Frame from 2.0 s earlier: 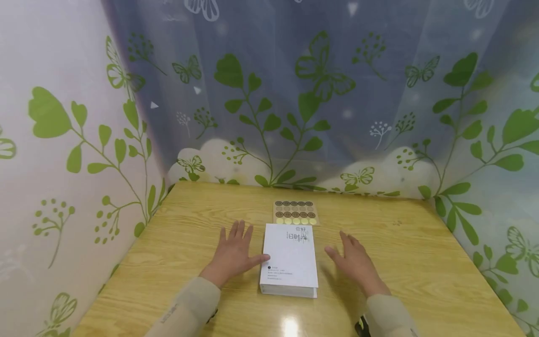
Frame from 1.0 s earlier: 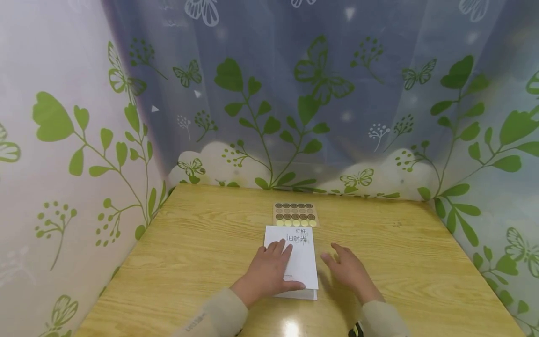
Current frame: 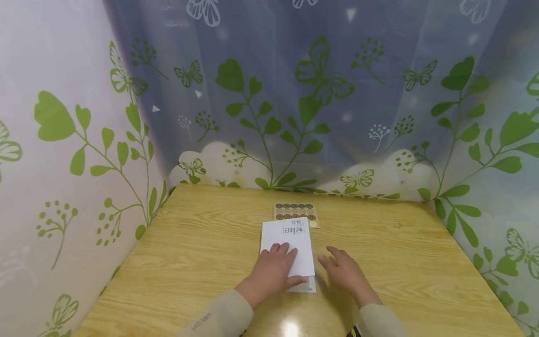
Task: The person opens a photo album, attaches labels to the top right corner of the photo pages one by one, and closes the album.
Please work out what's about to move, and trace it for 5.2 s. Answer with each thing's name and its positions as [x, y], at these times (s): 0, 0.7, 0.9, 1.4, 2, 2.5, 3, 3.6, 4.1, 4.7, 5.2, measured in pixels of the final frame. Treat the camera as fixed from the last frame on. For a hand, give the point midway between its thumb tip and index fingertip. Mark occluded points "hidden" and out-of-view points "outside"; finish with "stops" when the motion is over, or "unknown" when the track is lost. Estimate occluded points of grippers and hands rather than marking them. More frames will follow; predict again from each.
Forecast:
white photo album: [288, 256] [287, 251] [287, 251] [285, 250] [280, 250] [272, 248] [265, 248] [260, 249] [259, 253] stops
left hand: [299, 258] [294, 246] [290, 244] [279, 239] [254, 231] [236, 231] [225, 234] [210, 246] [211, 256] [257, 247] [278, 255]
right hand: [320, 247] [308, 251] [305, 253] [299, 256] stops

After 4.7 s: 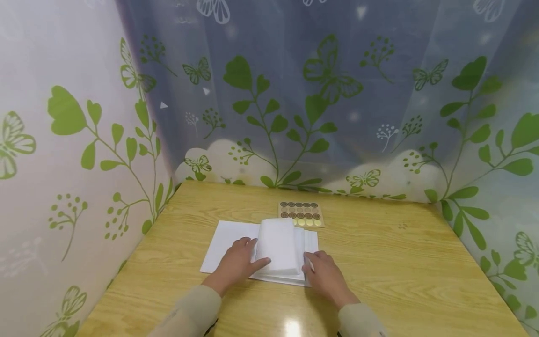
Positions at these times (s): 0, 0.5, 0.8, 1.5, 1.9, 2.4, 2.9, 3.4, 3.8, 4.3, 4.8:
left hand: [262, 245] [283, 253] [283, 256] [281, 258] [281, 255] [280, 257] [282, 259] [281, 256] [282, 257] [280, 255] [274, 248]

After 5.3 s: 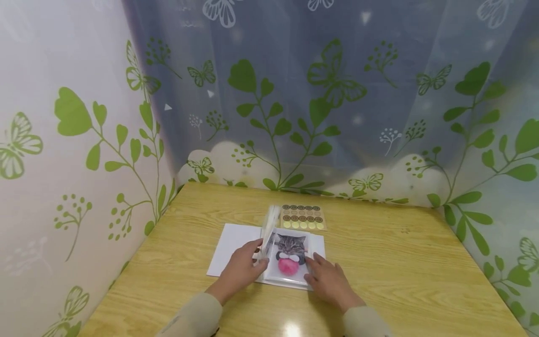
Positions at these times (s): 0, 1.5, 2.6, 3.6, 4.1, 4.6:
white photo album: [269, 255] [279, 256] [287, 264] [292, 267] stops
left hand: [266, 245] [234, 256] [241, 266] [246, 270] [241, 269] [243, 250]
right hand: [304, 262] [316, 264] [324, 270] [329, 273] [331, 273] [338, 263]

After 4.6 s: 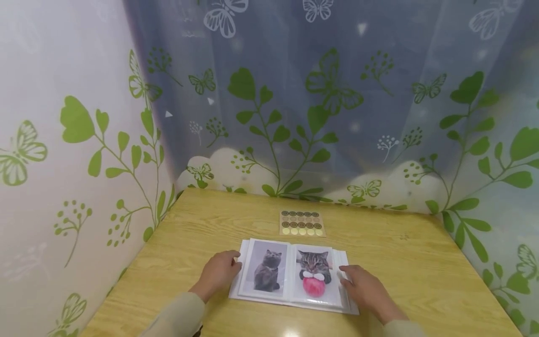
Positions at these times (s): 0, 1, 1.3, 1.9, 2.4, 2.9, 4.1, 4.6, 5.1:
sheet of round stickers: [302, 223] [302, 223] [302, 223] [302, 223] [301, 222] [298, 222] [302, 211] [306, 218] [309, 227]
left hand: [242, 255] [265, 222] [271, 219] [279, 225] [281, 227] [279, 222] [277, 214] [281, 217] [285, 228]
right hand: [337, 269] [332, 231] [329, 227] [322, 229] [319, 230] [320, 223] [325, 220] [329, 228] [334, 237]

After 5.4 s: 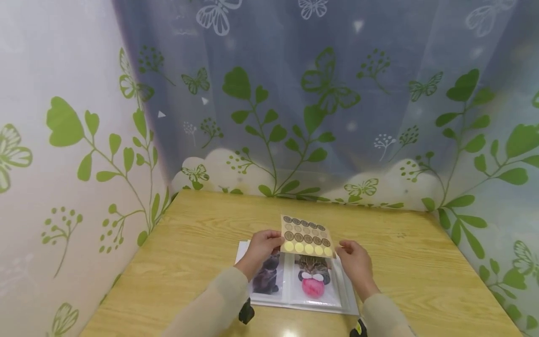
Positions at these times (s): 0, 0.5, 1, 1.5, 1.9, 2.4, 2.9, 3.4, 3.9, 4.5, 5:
sheet of round stickers: [307, 237] [297, 242] [297, 240] [300, 239] [299, 240] [301, 240] [300, 242] [300, 241] [300, 240] [297, 243] [295, 241]
round brown sticker: hidden [290, 242] [290, 242] [290, 242] [290, 242] [292, 243] [291, 243] [292, 243] [292, 242] [297, 240] [307, 237]
right hand: [334, 241] [301, 240] [289, 240] [288, 241] [290, 241] [292, 240] [291, 241] [293, 241] [293, 241] [297, 236] [307, 231]

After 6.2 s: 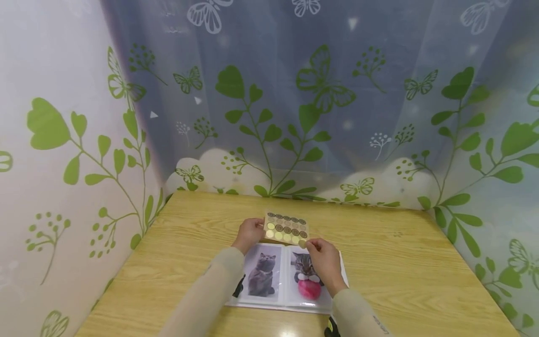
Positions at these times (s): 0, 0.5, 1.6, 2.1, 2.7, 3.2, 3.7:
round brown sticker: [302, 243] [300, 245] [298, 245] [293, 245] [289, 244] [283, 244] [281, 244]
left hand: [265, 225] [263, 226] [262, 259] [262, 269] [260, 272] [259, 273] unknown
right hand: [305, 239] [303, 240] [301, 241] [296, 241] [291, 239] [286, 239] [283, 239]

